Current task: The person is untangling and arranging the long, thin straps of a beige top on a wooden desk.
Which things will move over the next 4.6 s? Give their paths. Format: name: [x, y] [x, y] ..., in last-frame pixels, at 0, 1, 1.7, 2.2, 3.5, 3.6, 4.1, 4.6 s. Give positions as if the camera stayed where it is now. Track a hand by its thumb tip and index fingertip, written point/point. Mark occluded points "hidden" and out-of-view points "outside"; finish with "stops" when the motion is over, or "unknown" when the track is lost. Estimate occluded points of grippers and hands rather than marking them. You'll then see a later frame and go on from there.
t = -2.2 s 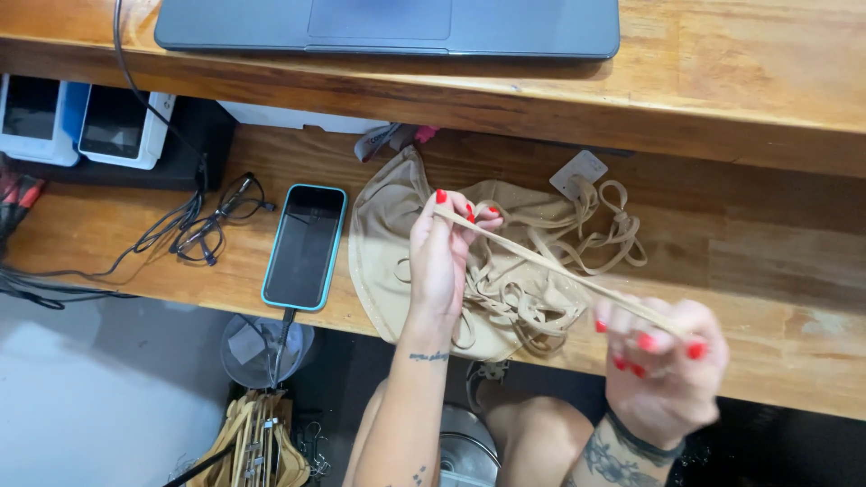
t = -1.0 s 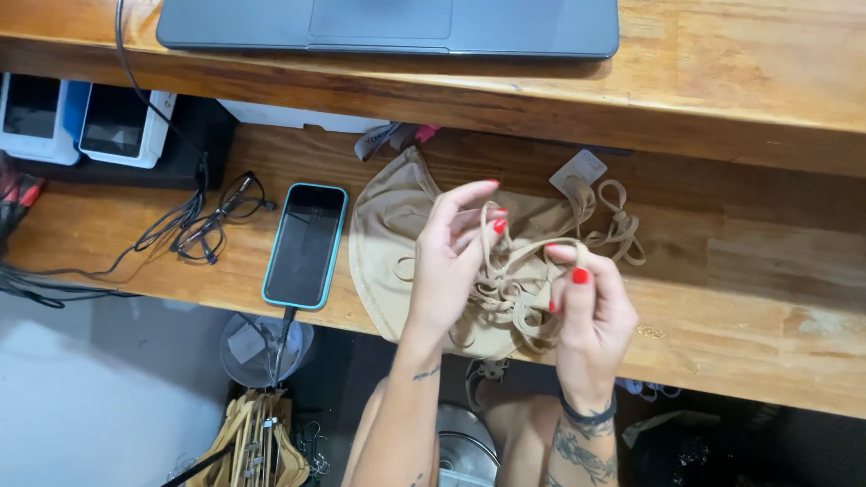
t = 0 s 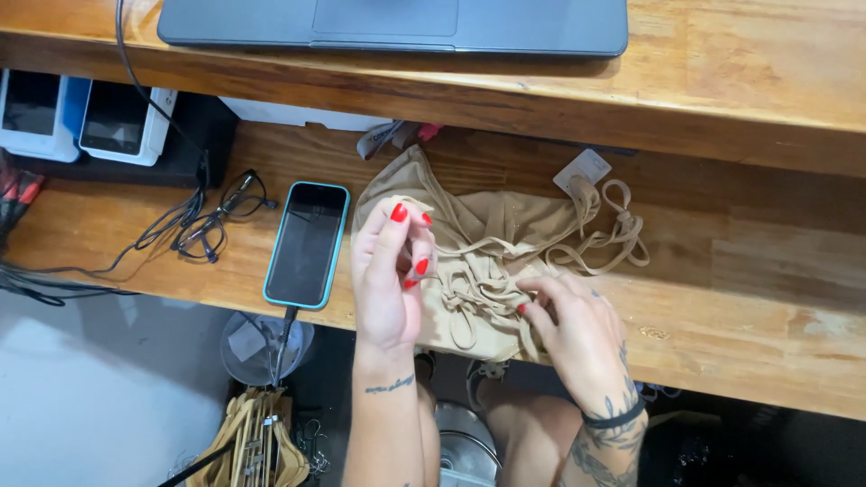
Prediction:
beige top with long thin straps: [480, 261] [483, 265] [484, 263] [491, 268] [496, 265] stops
left hand: [405, 212]/[421, 230] [446, 215]/[466, 236] [446, 210]/[466, 223] [490, 262]/[470, 269] [470, 250]/[454, 245] [470, 249]/[453, 246] [473, 249]/[460, 249] [473, 251]/[460, 247]
right hand: [525, 306]/[519, 289] [531, 310]/[536, 306] [562, 293]/[570, 257] [585, 285]/[586, 277] [572, 290]/[568, 287] [560, 299]/[551, 280] [523, 292]/[518, 286] [571, 268]/[567, 259]

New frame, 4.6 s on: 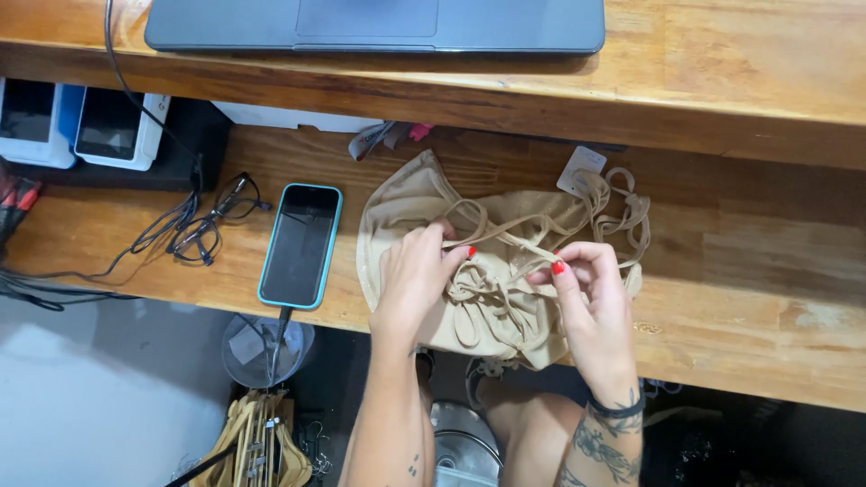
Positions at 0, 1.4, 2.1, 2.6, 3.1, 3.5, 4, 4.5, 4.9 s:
left hand: [465, 250]/[452, 246] [438, 227]/[445, 210] [443, 273]/[449, 264] [549, 316]/[558, 267] [543, 322]/[541, 302] [554, 306]/[552, 301] [445, 274]/[420, 299] [470, 238]/[486, 239] [545, 326]/[562, 302]
right hand: [560, 265]/[556, 256] [583, 267]/[577, 232] [524, 346]/[528, 330] [557, 311]/[551, 310] [578, 302]/[556, 290] [572, 304]/[553, 308] [582, 314]/[551, 288] [668, 298]/[622, 296] [601, 315]/[574, 326]

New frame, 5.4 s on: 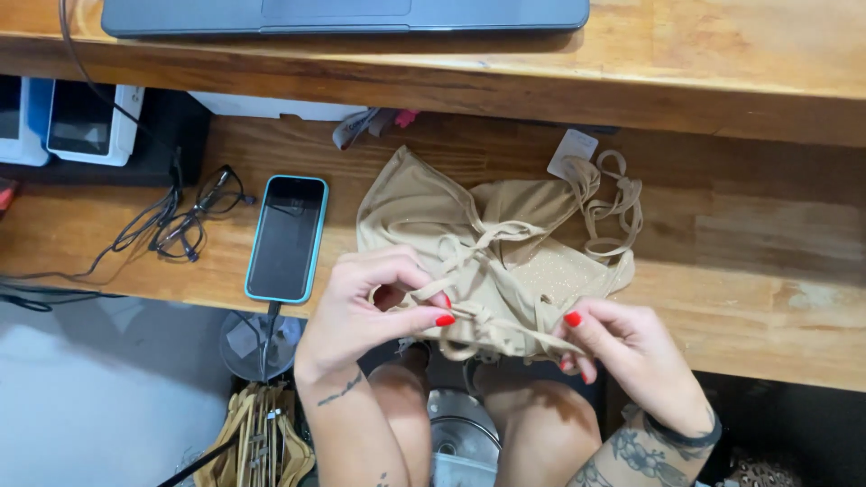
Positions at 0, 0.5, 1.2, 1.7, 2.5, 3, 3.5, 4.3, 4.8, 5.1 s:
beige top with long thin straps: [487, 257] [489, 262] [486, 262] [484, 259] [480, 260] [482, 259] [476, 257] [471, 254] [468, 255] [463, 253]
left hand: [454, 318]/[438, 308] [472, 285]/[467, 275] [459, 287]/[455, 280] [464, 279]/[460, 269] [406, 187]/[396, 179] [452, 237]/[455, 208] [563, 335]/[575, 260] [548, 294]/[540, 299] [554, 310]/[529, 317] [575, 333]/[547, 332]
right hand: [568, 315]/[556, 351] [556, 267]/[543, 253] [527, 313]/[517, 298] [522, 306]/[516, 305] [553, 301]/[533, 287] [536, 324]/[531, 314] [555, 328]/[571, 271] [791, 380]/[740, 388] [858, 386]/outside [586, 166]/[557, 193]

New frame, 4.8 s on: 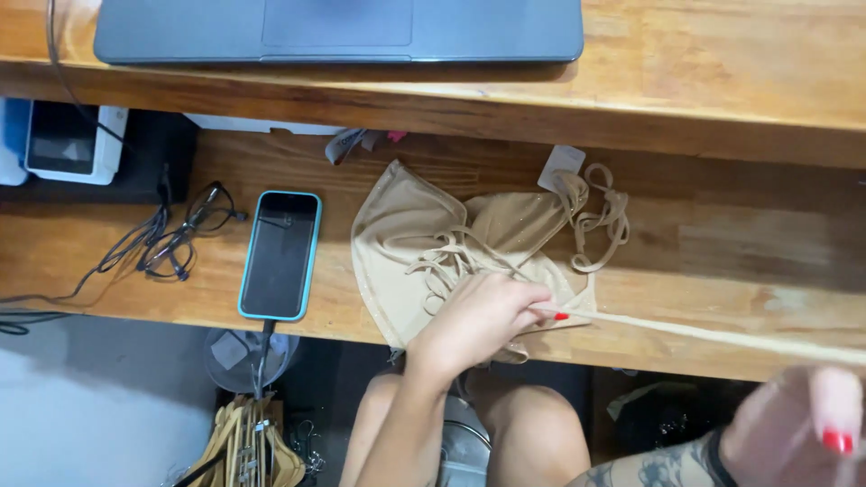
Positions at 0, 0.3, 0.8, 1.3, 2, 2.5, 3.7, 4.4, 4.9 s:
left hand: [546, 318]/[523, 325] [568, 342]/[542, 341] [567, 241]/[559, 294] [580, 277]/[542, 313] [531, 267]/[554, 286] [531, 304]/[511, 362] [484, 273]/[493, 251] [505, 268]/[514, 233] [511, 263]/[507, 277]
right hand: [825, 384]/[839, 397] [576, 184]/[549, 207] [548, 273]/[538, 317] [561, 241]/[591, 185] [565, 298]/[531, 278] [513, 312]/[497, 224] [482, 271]/[484, 299] [509, 241]/[479, 273] [533, 227]/[520, 218]

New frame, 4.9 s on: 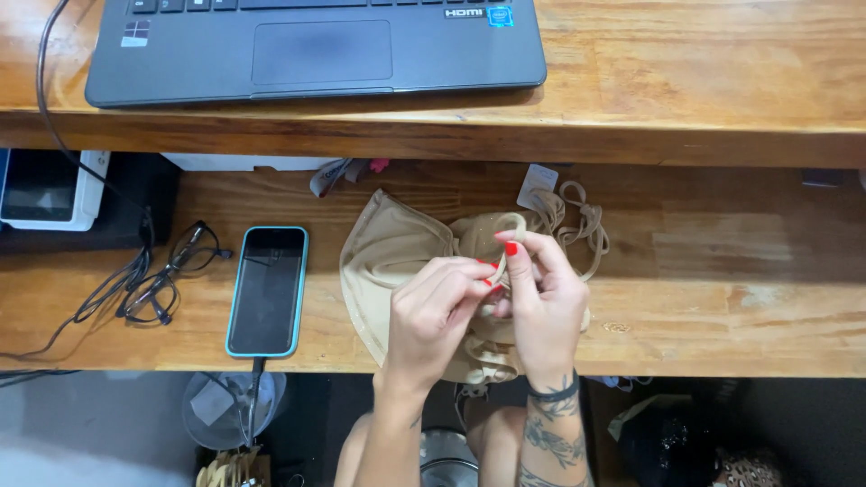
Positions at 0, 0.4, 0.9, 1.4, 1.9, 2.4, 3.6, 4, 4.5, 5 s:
beige top with long thin straps: [451, 284] [448, 282] [449, 280] [459, 284] [429, 278] [411, 281] stops
left hand: [495, 279]/[493, 293] [491, 272]/[494, 272] [497, 275]/[510, 280] [461, 303]/[436, 254] [410, 299]/[390, 255] [502, 269]/[506, 252] [462, 268]/[466, 262] [459, 261]/[458, 259] [484, 288]/[464, 282] [473, 272]/[439, 281]
right hand: [512, 244]/[499, 236] [516, 245]/[517, 219] [491, 277]/[509, 261] [577, 272]/[576, 248] [566, 244]/[575, 227] [560, 250]/[526, 302] [493, 280]/[508, 288] [517, 262]/[507, 256] [489, 278]/[464, 264] [485, 284]/[479, 279]

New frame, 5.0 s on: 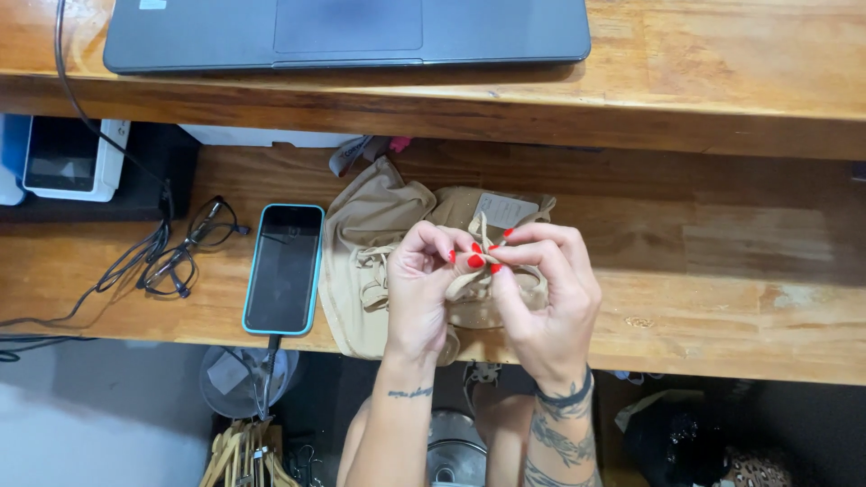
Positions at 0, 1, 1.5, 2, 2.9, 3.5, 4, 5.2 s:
left hand: [488, 251]/[453, 260] [464, 247]/[459, 236] [473, 251]/[472, 244] [463, 231]/[466, 227] [513, 264]/[507, 232] [563, 290]/[575, 262] [550, 264]/[548, 260] [547, 299]/[528, 249]
right hand: [501, 263]/[495, 257] [494, 258]/[490, 254] [572, 239]/[577, 228] [615, 242]/[623, 215] [595, 246]/[619, 207] [474, 314]/[506, 276] [561, 387]/[617, 283] [544, 257]/[530, 246]

